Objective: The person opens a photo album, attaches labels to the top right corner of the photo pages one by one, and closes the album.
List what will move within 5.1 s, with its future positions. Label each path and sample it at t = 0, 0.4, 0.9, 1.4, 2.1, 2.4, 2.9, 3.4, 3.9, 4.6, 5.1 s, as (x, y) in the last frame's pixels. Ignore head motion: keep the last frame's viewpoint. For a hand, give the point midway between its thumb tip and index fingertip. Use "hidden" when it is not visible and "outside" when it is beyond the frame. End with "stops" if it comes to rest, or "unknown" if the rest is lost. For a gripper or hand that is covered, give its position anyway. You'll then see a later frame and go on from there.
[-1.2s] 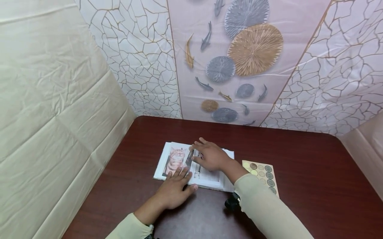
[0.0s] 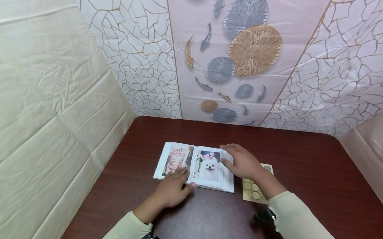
yellow sticker sheet: (257, 188) (257, 188) (257, 188) (257, 188) (257, 188) (257, 188) (257, 188) (257, 188) (257, 188) (257, 188) (268, 177)
left hand: (196, 176) (194, 172) (199, 172) (206, 174) (219, 180) (226, 184) (232, 188) (241, 190) (249, 193) (256, 192) (256, 187)
right hand: (224, 152) (231, 154) (240, 158) (246, 162) (251, 169) (254, 172) (254, 179) (255, 184) stops

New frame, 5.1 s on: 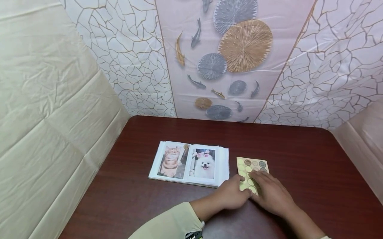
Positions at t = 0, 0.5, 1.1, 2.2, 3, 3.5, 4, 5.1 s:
yellow sticker sheet: (253, 175) (253, 176) (254, 175) (259, 180) (259, 180) (257, 177) (257, 179) (253, 182)
round brown sticker: (248, 162) (248, 162) (248, 162) (255, 160) (256, 161) (259, 161) (258, 167) (256, 169)
left hand: (250, 183) (246, 174) (249, 173) (254, 175) (254, 175) (252, 174) (252, 175) (245, 185)
right hand: (251, 182) (251, 180) (252, 179) (260, 161) (260, 161) (263, 159) (262, 165) (260, 168)

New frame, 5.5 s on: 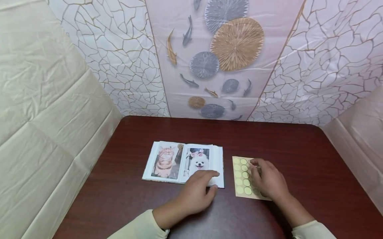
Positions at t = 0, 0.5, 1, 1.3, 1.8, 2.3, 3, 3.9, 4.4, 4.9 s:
round brown sticker: (251, 164) (248, 161) (241, 157) (235, 154) (228, 152) (224, 148) (218, 146) (212, 146) (210, 146) (209, 147)
left hand: (221, 179) (214, 182) (213, 186) (214, 187) unknown
right hand: (254, 163) (251, 159) (246, 156) (241, 154) (233, 152) (229, 149) (223, 147) (217, 147) (214, 146) (213, 147)

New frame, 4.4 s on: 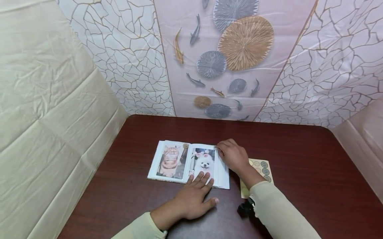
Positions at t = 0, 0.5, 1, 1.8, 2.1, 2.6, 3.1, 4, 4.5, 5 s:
right hand: (220, 147) (219, 147) (219, 148) (218, 153) (218, 154) (219, 159) (226, 170) (234, 179) (235, 183) (234, 185)

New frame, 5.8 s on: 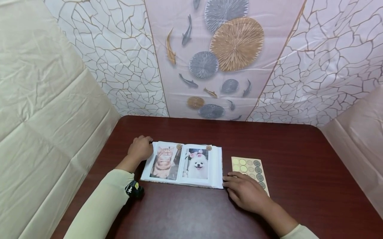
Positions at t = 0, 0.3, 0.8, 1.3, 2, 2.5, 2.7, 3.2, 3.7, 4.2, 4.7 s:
small photo album: (181, 165) (181, 165) (181, 165) (181, 165) (183, 164) (191, 164) (194, 164) (199, 164) (200, 163) (202, 164) (204, 165)
left hand: (156, 141) (156, 141) (156, 141) (157, 140) (163, 135) (174, 146) (178, 151) (189, 163) (195, 167) (201, 172) (204, 173)

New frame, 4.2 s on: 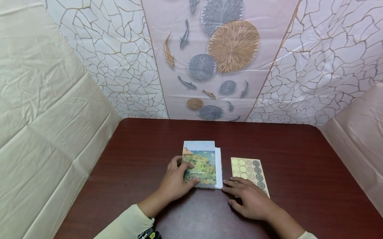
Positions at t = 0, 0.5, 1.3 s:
right hand: (229, 192) (228, 180) unknown

